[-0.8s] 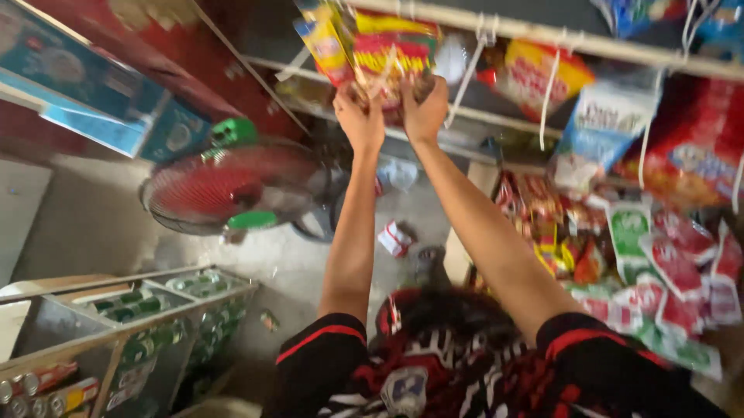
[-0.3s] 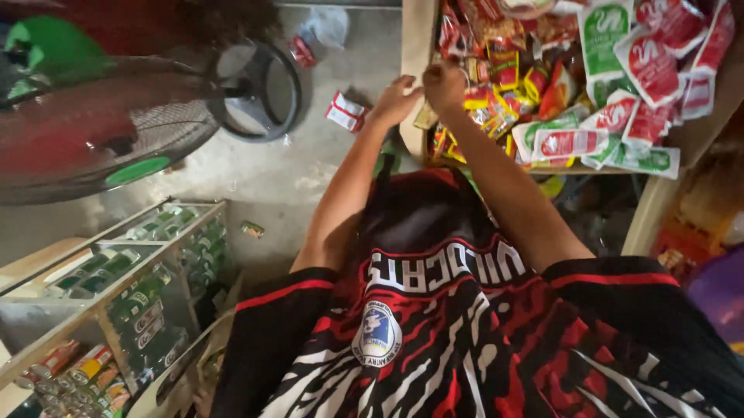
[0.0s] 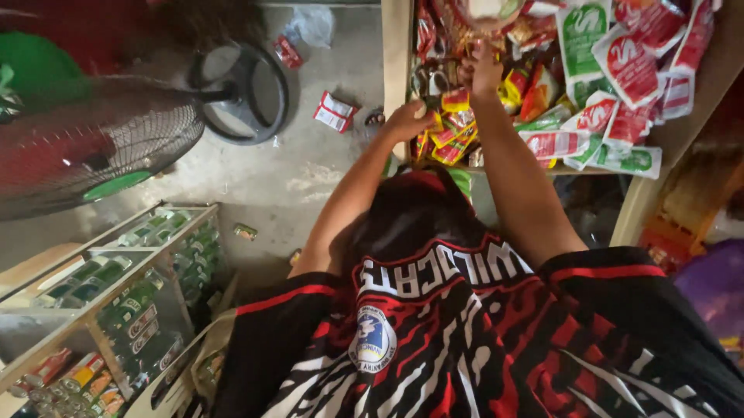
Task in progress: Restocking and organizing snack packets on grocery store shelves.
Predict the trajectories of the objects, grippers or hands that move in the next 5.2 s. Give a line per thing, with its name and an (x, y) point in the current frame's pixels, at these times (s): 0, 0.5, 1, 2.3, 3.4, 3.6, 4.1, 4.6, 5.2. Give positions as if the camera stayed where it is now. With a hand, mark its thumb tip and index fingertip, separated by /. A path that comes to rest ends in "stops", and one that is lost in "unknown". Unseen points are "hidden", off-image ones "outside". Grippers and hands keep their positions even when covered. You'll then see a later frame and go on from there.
red Nagaraya snack packet: hidden (451, 63) (361, 95) outside outside stops
red Nagaraya snack packet: hidden hidden hidden hidden hidden (551, 17) (541, 18) (538, 31) (403, 74)
left hand: (437, 117)/(427, 104) (406, 62)/(402, 66) (354, 74)/(353, 75) outside (439, 69)/(430, 64) (452, 86)/(443, 82) (455, 74)/(453, 75) (456, 67)/(457, 83) (400, 57)/(404, 54)
right hand: (483, 36)/(475, 51) (454, 77)/(451, 75) (365, 85)/(365, 71) outside (464, 49)/(465, 46) (506, 60)/(520, 54) (516, 52)/(531, 33) (497, 81)/(507, 55) (427, 66)/(446, 39)

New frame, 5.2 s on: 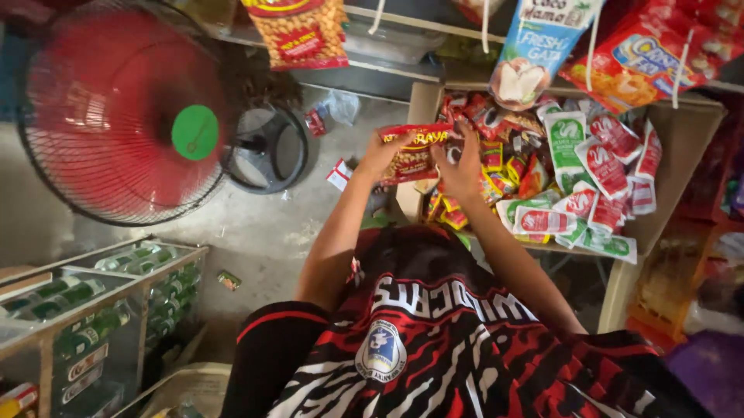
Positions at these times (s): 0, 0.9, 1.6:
red Nagaraya snack packet: (415, 152) (253, 45) (263, 43)
left hand: (414, 139)/(416, 137) (238, 14)/(234, 6) (249, 14)/(237, 4)
right hand: (435, 148)/(452, 130) (248, 11)/outside (260, 10)/outside

